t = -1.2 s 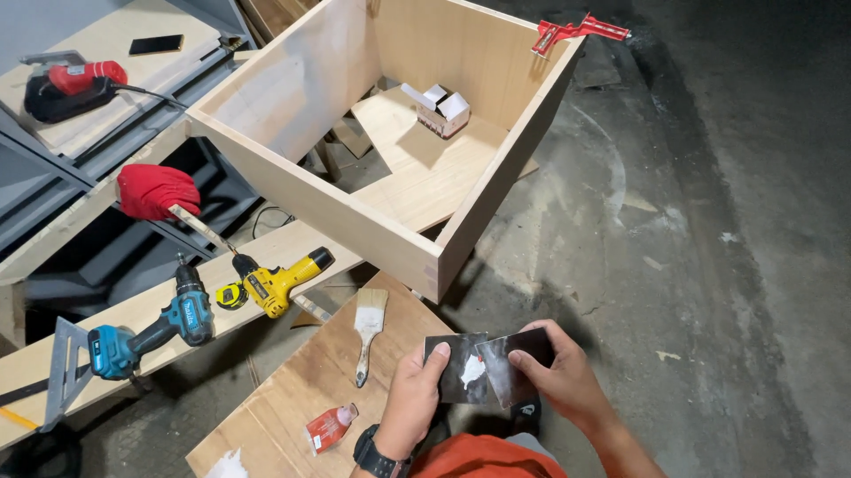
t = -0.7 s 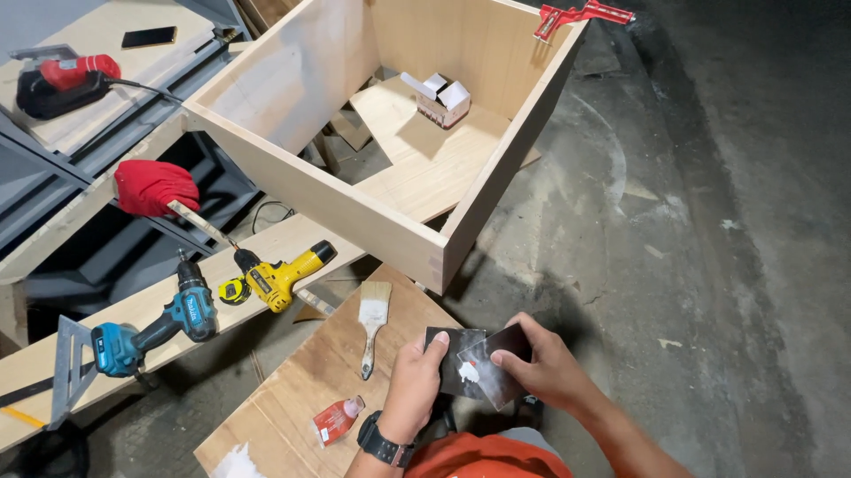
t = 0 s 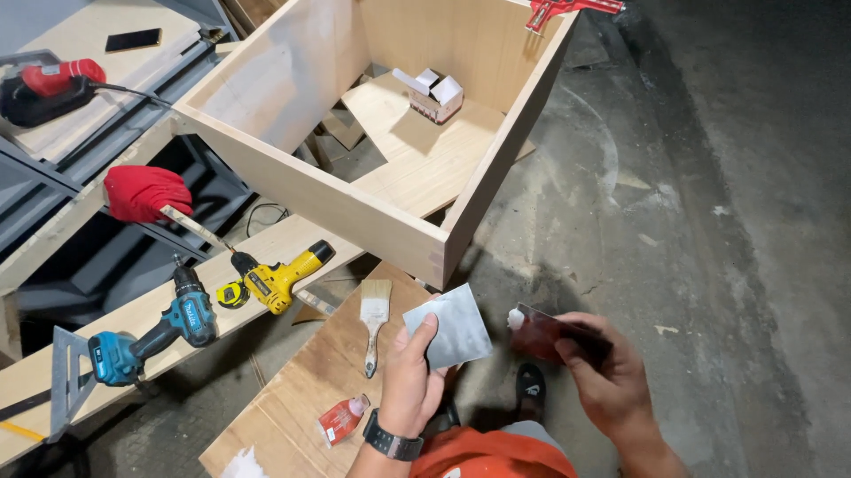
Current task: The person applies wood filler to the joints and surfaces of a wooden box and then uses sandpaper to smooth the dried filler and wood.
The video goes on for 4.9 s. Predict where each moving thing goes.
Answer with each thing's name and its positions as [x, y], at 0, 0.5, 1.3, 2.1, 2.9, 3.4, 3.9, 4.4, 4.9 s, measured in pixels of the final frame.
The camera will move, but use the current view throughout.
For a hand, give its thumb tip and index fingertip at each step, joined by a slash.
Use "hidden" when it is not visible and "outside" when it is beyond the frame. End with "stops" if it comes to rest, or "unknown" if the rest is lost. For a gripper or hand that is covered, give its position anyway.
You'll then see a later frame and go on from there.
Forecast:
metal scraper blade: [448, 327] [476, 331] [478, 337] [450, 356] [445, 367] [433, 371] [431, 377] [435, 384] [438, 379]
metal scraper blade: [556, 339] [528, 365] [519, 340] [524, 326] [490, 359] [479, 368] [473, 369] [479, 367] [484, 371]
left hand: [431, 317]/[438, 303] [456, 319]/[464, 298] [464, 322]/[471, 304] [440, 333]/[449, 334] [433, 347]/[437, 347] [423, 355]/[430, 349] [420, 361]/[420, 355] [429, 363]/[429, 362] [432, 359]/[434, 358]
right hand: [561, 344]/[561, 324] [540, 379]/[530, 346] [533, 366]/[523, 327] [537, 320]/[521, 303] [504, 374]/[485, 356] [500, 380]/[465, 379] [485, 383]/[458, 386] [493, 376]/[463, 379] [508, 377]/[470, 385]

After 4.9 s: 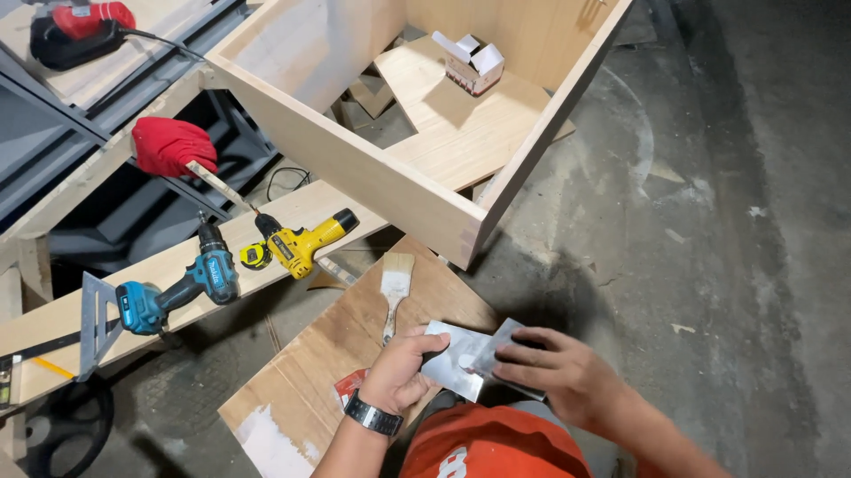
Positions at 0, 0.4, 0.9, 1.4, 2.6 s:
metal scraper blade: [508, 356] [503, 358] [510, 361] [526, 368] [521, 347]
left hand: [451, 339]/[453, 338] [461, 340]/[463, 339] [466, 342]/[468, 340] [469, 343]/[472, 339] [471, 332]/[475, 326]
right hand: [532, 364]/[492, 368] [530, 369]/[493, 368] [540, 372]/[502, 374] [553, 378]/[512, 380] [541, 367]/[507, 362]

